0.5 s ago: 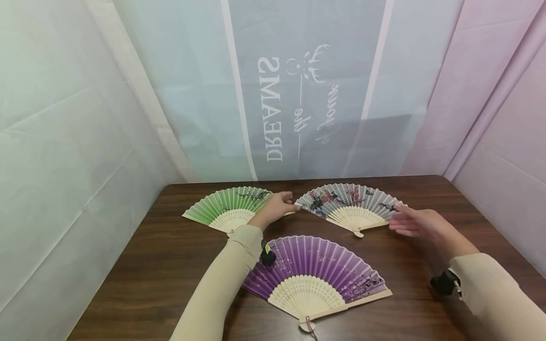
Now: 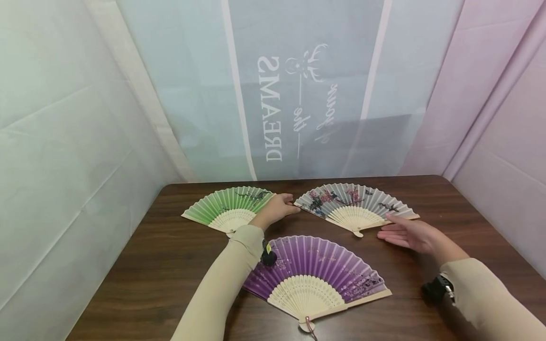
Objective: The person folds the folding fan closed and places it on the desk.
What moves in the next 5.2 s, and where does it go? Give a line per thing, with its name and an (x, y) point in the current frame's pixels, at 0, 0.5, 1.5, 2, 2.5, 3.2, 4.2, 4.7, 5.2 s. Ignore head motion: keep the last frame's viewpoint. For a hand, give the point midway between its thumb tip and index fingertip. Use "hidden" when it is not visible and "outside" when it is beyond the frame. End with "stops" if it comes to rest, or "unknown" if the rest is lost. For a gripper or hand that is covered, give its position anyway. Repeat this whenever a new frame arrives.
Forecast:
grey folding fan with flowers and birds: (356, 205) (356, 205) (356, 205) (350, 202) (343, 200) (328, 198) (315, 200) stops
left hand: (301, 203) (302, 204) (301, 202) (291, 200) (281, 198) (265, 200) (259, 206) stops
right hand: (390, 223) (383, 224) (378, 227) (373, 224) (366, 224) (352, 224) (340, 228) stops

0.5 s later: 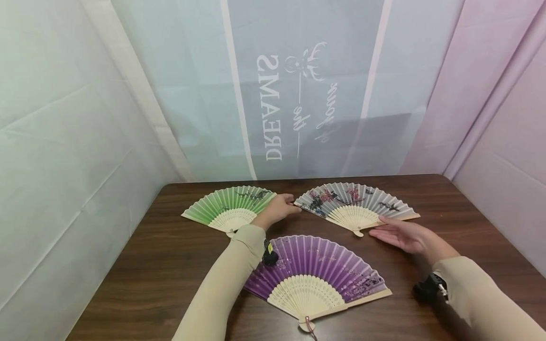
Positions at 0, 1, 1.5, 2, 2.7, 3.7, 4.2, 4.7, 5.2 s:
grey folding fan with flowers and birds: (356, 204) (357, 204) (350, 201) (343, 199) (328, 197) (315, 199) stops
left hand: (302, 204) (300, 201) (291, 199) (281, 198) (265, 200) (259, 205) (258, 204) (261, 202) (262, 201)
right hand: (383, 224) (378, 226) (373, 224) (367, 223) (352, 224) (340, 227) (339, 227) stops

